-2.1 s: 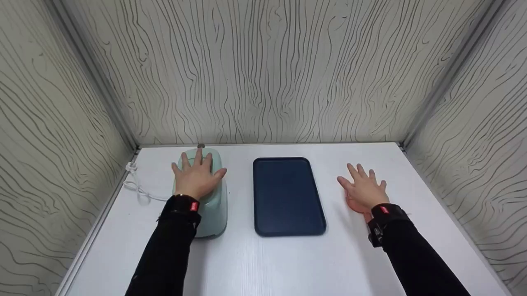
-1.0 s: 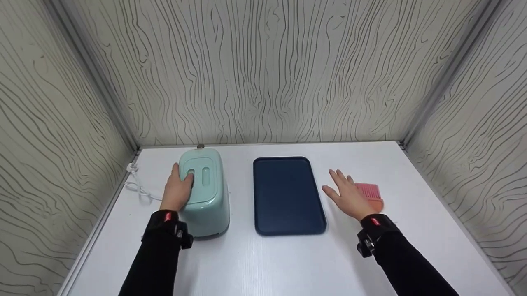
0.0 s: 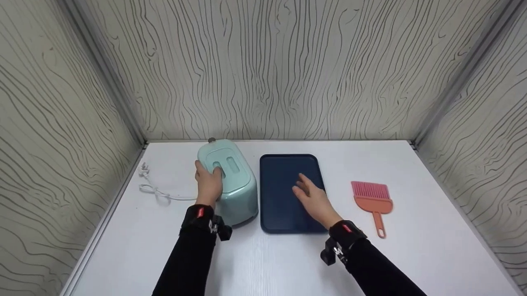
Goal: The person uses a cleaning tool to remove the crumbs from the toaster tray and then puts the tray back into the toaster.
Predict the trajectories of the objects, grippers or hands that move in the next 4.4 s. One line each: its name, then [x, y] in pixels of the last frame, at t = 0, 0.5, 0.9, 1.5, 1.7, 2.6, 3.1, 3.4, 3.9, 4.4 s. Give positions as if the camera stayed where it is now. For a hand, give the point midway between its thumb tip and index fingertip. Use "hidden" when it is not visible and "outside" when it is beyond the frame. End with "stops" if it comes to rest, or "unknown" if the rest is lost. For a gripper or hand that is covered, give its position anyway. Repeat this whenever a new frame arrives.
right hand: [303, 188] [276, 203] [270, 209] [266, 216] [264, 219] [265, 219] [258, 222] stops

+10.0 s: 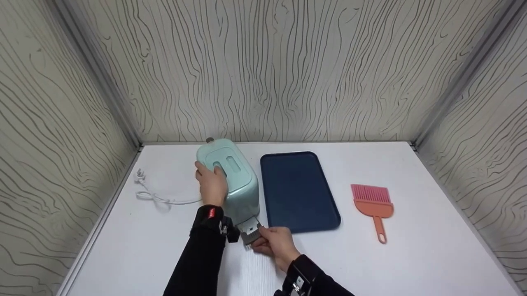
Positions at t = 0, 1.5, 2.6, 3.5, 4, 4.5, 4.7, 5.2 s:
metal crumb tray: [249, 229] [253, 233] [256, 235] [260, 239] [264, 240] [265, 241] [266, 242] [276, 238]
right hand: [264, 237] [269, 246] [276, 251] [284, 254] [289, 256] [293, 257] [295, 258] [305, 258]

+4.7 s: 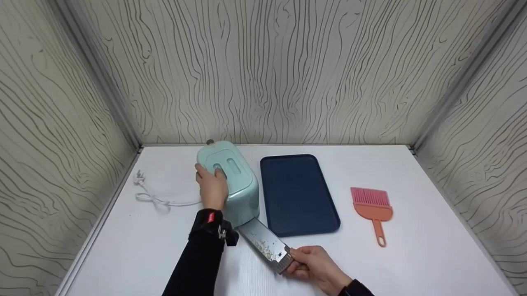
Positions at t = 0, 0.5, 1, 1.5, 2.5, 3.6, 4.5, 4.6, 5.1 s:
metal crumb tray: [266, 244] [276, 241] [289, 228] [302, 218] [305, 205] [302, 205] stops
left hand: [212, 173] [212, 174] [211, 172] [221, 165] [309, 240] [309, 239] [300, 232] [299, 231] [296, 230]
right hand: [294, 261] [305, 260] [316, 249] [327, 240] [331, 228] [322, 232] [312, 238] [311, 238] [307, 240]

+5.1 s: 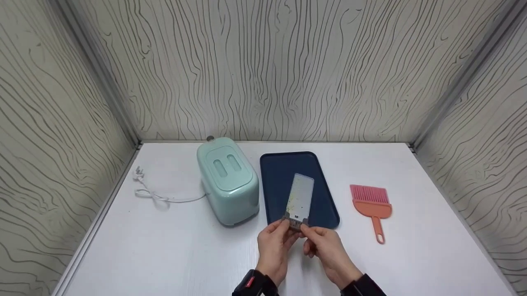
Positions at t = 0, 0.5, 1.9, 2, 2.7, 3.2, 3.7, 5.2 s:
metal crumb tray: [300, 201] [301, 202] [297, 205] [296, 205] [294, 204] [293, 203] [291, 204] [289, 205]
dark blue plastic tray: [298, 191] [298, 191] [298, 191] [298, 191] [299, 191] [298, 199] [298, 211] [299, 211]
left hand: [295, 227] [292, 225] [283, 223] [283, 224] [281, 223] stops
right hand: [307, 236] [301, 240] [334, 237] [340, 235] [320, 246] [320, 259] [316, 275] [379, 235]

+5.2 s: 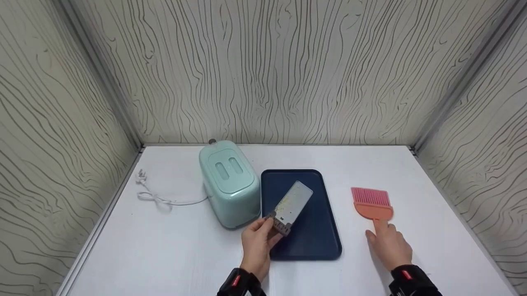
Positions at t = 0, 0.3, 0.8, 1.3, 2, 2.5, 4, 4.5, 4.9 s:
orange brush with pink bristles: [374, 210] [373, 210] [374, 210] [374, 210] [378, 203] [387, 211] [382, 222] [381, 213] [368, 191]
right hand: [380, 238] [386, 242] [389, 244] [393, 243] [410, 221] [413, 205] [394, 217] [395, 210] [385, 187]

